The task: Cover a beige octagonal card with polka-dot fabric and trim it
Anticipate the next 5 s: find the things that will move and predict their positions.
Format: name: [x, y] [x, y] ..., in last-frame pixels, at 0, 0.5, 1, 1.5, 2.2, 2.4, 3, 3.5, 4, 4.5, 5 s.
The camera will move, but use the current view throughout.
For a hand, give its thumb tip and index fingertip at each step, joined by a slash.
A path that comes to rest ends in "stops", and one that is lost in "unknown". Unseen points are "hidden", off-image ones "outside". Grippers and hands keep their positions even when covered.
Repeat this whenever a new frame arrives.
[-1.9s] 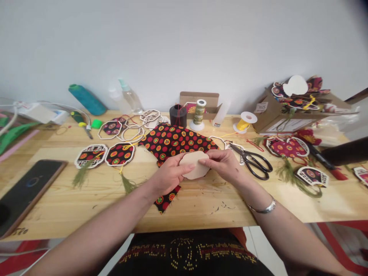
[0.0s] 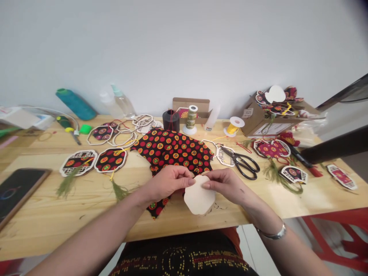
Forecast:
beige octagonal card: [200, 195] [198, 198] [217, 193] [256, 228] [204, 201] [215, 189] [252, 163] [270, 168] [230, 180] [249, 171] [254, 210]
large black polka-dot fabric: [173, 153] [173, 153] [173, 153] [172, 154] [175, 169] [180, 163] [181, 169] [204, 183] [164, 165] [171, 179] [169, 179]
small polka-dot fabric cutout: hidden hidden [207, 181] [237, 211] [240, 182] [241, 175] [243, 155] [257, 163] [250, 176] [244, 187] [239, 196]
left hand: [197, 181]/[191, 186] [199, 187]/[199, 191] [195, 178]/[190, 190] [176, 163]/[181, 159] [171, 153]/[172, 151] [172, 155]/[172, 151] [186, 191]/[187, 160] [189, 188]/[203, 187] [172, 197]/[175, 180] [186, 186]/[197, 174] [191, 205]/[192, 165]
right hand: [202, 184]/[199, 187] [201, 188]/[200, 192] [219, 183]/[222, 192] [254, 207]/[245, 206] [205, 188]/[209, 196] [217, 177]/[222, 185] [260, 157]/[256, 159] [269, 156]/[262, 157] [235, 171]/[238, 179] [253, 165]/[251, 170] [251, 196]/[241, 192]

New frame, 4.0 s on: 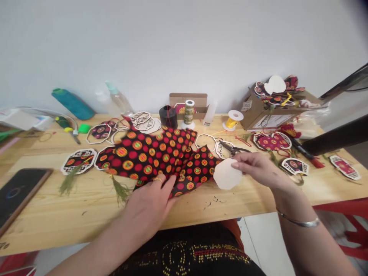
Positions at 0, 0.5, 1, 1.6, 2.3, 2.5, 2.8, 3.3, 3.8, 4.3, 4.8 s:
beige octagonal card: [228, 174] [247, 164] [253, 203] [209, 168] [202, 168] [192, 155] [182, 151] [180, 148] [184, 152] [184, 153] [211, 158]
large black polka-dot fabric: [161, 161] [168, 174] [167, 175] [163, 171] stops
small polka-dot fabric cutout: [247, 169] [241, 180] [237, 189] hidden hidden hidden hidden [201, 157] [255, 137] [265, 157] [269, 159]
left hand: [171, 192]/[174, 175] [184, 181]/[195, 169] [190, 199]/[191, 161] [205, 168]/[209, 159] [199, 167]/[201, 164] [189, 156]/[191, 152] [175, 150]/[178, 149] [172, 149]/[172, 148] [175, 151]/[174, 150] [176, 150]/[176, 149] [194, 161]/[198, 157]
right hand: [232, 164]/[236, 172] [250, 157]/[248, 163] [250, 189]/[239, 185] [215, 160]/[218, 167] [212, 159]/[216, 162] [221, 152]/[224, 157] [212, 159]/[212, 158] [199, 161]/[195, 165] [263, 131]/[264, 136] [264, 149]/[262, 149] [225, 158]/[225, 162]

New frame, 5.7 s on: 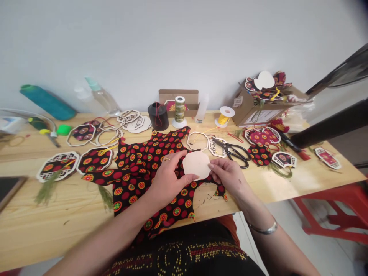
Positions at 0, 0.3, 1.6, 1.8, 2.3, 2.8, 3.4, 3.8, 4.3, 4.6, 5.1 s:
beige octagonal card: [197, 165] [196, 168] [195, 167] [195, 166] [196, 167] [197, 168] [195, 170] [194, 173] stops
large black polka-dot fabric: [151, 175] [151, 175] [151, 175] [151, 175] [151, 175] [151, 175] [150, 179] [148, 182] [146, 175] stops
left hand: [192, 171]/[187, 152] [195, 183]/[192, 159] [193, 177]/[189, 155] [193, 177]/[188, 155] [194, 178]/[191, 156] [195, 179]/[191, 158] [194, 183]/[191, 158] [184, 188]/[186, 161] [182, 191]/[186, 179] [185, 192]/[188, 185] [179, 192]/[185, 183]
right hand: [208, 163]/[207, 169] [208, 164]/[204, 167] [217, 179]/[213, 175] [219, 177]/[215, 175] [211, 181]/[210, 178] [247, 176]/[250, 184] [212, 183]/[210, 172] [222, 185]/[218, 183] [202, 184]/[196, 178] [205, 184]/[200, 177] [206, 188]/[203, 178]

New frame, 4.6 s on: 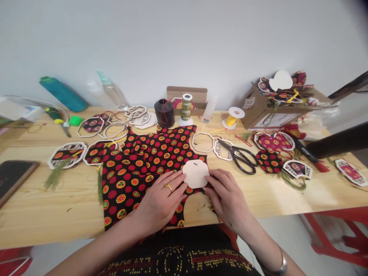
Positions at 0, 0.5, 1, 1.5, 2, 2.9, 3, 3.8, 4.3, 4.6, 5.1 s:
left hand: [185, 193]/[189, 186] [179, 193]/[186, 184] [184, 189]/[190, 177] [184, 191]/[190, 178] [184, 189]/[190, 171] [187, 187]/[192, 177] [186, 187]/[192, 178] [185, 190]/[194, 182] [196, 193]/[198, 169] [200, 191]/[199, 165] [197, 189]/[198, 164]
right hand: [208, 187]/[203, 180] [208, 191]/[205, 181] [223, 182]/[217, 176] [218, 189]/[200, 179] [215, 185]/[206, 175] [216, 191]/[212, 180] [216, 190]/[212, 180] [215, 191]/[213, 181] [215, 191]/[213, 180] [218, 190]/[214, 179] [215, 192]/[209, 185]

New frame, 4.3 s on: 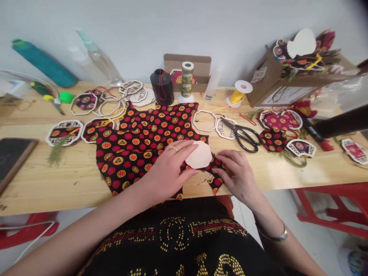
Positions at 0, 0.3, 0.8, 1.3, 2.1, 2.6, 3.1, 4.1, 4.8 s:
large black polka-dot fabric: [145, 150] [145, 150] [145, 150] [145, 150] [145, 150] [145, 150] [145, 150] [146, 152] [159, 157]
left hand: [196, 168]/[198, 146] [200, 168]/[199, 143] [196, 166]/[198, 141] [196, 167]/[198, 142] [196, 167]/[198, 143] [196, 167]/[197, 143] [175, 151]/[181, 140] [168, 149]/[167, 149] [187, 149]/[178, 142]
right hand: [215, 167]/[213, 158] [218, 166]/[214, 156] [215, 168]/[209, 162] [217, 166]/[211, 159] [227, 157]/[218, 151] [238, 143]/[233, 133] [207, 159]/[198, 153] [198, 157]/[195, 163] [199, 157]/[194, 162]

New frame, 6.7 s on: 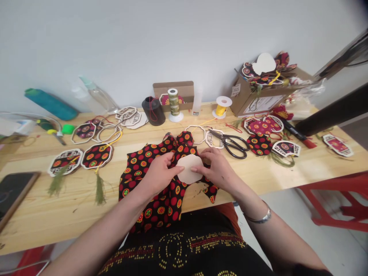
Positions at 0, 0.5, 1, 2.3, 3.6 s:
beige octagonal card: [190, 169] [190, 170] [191, 172] [187, 170] [195, 162]
large black polka-dot fabric: [158, 178] [157, 180] [154, 183] [150, 183] [150, 184]
right hand: [192, 168]/[197, 159] [194, 165]/[204, 167] [192, 170]/[191, 167] [187, 167]/[188, 170] [198, 157]/[197, 157]

